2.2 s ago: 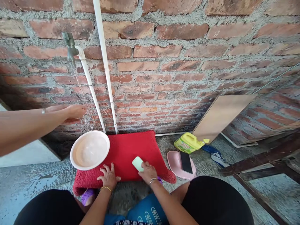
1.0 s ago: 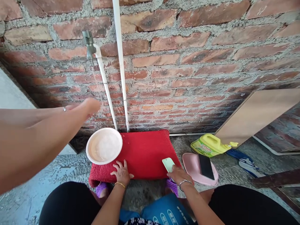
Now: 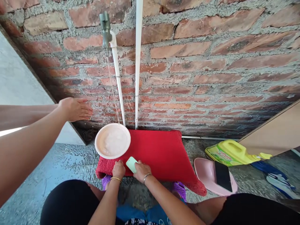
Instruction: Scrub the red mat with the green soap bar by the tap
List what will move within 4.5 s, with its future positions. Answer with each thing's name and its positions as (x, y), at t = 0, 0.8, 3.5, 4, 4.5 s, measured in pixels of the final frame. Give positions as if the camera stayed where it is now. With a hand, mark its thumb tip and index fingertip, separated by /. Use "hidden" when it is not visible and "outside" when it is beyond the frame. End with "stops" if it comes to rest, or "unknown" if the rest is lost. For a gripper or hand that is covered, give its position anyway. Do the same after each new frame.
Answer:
light green soap bar: (132, 164) (147, 159) (157, 164) (157, 164) (154, 158)
right hand: (138, 174)/(136, 169) (153, 170)/(152, 163) unknown

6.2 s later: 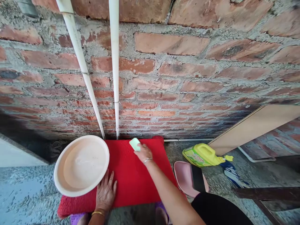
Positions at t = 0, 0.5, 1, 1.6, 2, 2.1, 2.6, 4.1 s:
light green soap bar: (136, 144) (119, 145) (168, 148) (148, 156) (152, 160) (131, 164) (143, 166) (168, 173)
left hand: (113, 181)/(112, 172) (113, 182)/(112, 172) (113, 182)/(112, 172) (111, 191)/(111, 178) (105, 201)/(105, 187) (103, 201)/(101, 189) (103, 211)/(96, 192) (102, 212)/(96, 194)
right hand: (133, 150)/(136, 146) (122, 153)/(123, 147) (162, 150)/(165, 148) (149, 167)/(149, 158) (150, 168)/(153, 162) (131, 176)/(133, 166) (138, 173)/(141, 166) (163, 181)/(167, 175)

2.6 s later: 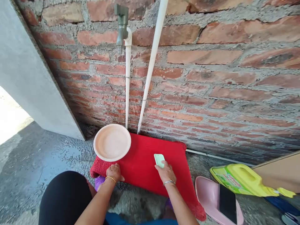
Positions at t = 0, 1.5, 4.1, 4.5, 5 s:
light green soap bar: (160, 161) (187, 175) (189, 192) (154, 186) (143, 173)
right hand: (155, 164)/(159, 160) (179, 178)/(184, 176) (187, 201)/(191, 194) (158, 201)/(156, 188) (144, 185)/(146, 175)

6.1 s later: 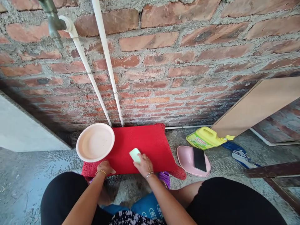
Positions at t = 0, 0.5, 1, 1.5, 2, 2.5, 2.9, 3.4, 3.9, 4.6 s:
light green soap bar: (136, 155) (130, 161) (146, 153) (155, 152) (120, 155) (133, 148) (151, 147) (119, 161) (157, 144) (161, 143)
right hand: (135, 163)/(136, 156) (137, 161)/(139, 156) (143, 158)/(146, 153) (152, 155)/(156, 152) (120, 163)/(121, 155) (131, 154)/(134, 149) (148, 150)/(152, 147) (121, 165)/(121, 159) (152, 146)/(158, 145) (154, 144)/(160, 144)

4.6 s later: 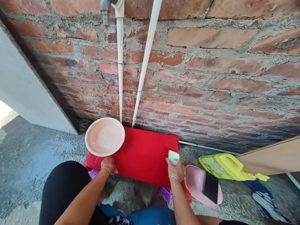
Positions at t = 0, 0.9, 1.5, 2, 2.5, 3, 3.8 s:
light green soap bar: (174, 157) (160, 149) (151, 143) (130, 140) (172, 146) (129, 134) (129, 132)

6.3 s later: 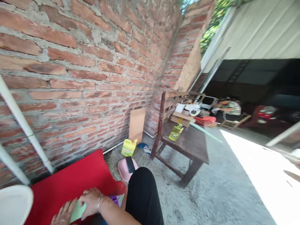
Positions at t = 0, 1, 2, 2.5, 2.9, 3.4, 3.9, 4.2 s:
light green soap bar: (78, 211) (57, 224) (42, 222) outside (52, 213) (72, 195) (89, 183) (66, 207)
right hand: (83, 213)/(81, 206) outside/(58, 214) outside/(45, 209) outside (52, 211)/(54, 210) (68, 207)/(72, 194) (87, 191)/(90, 184) (68, 217)/(69, 206)

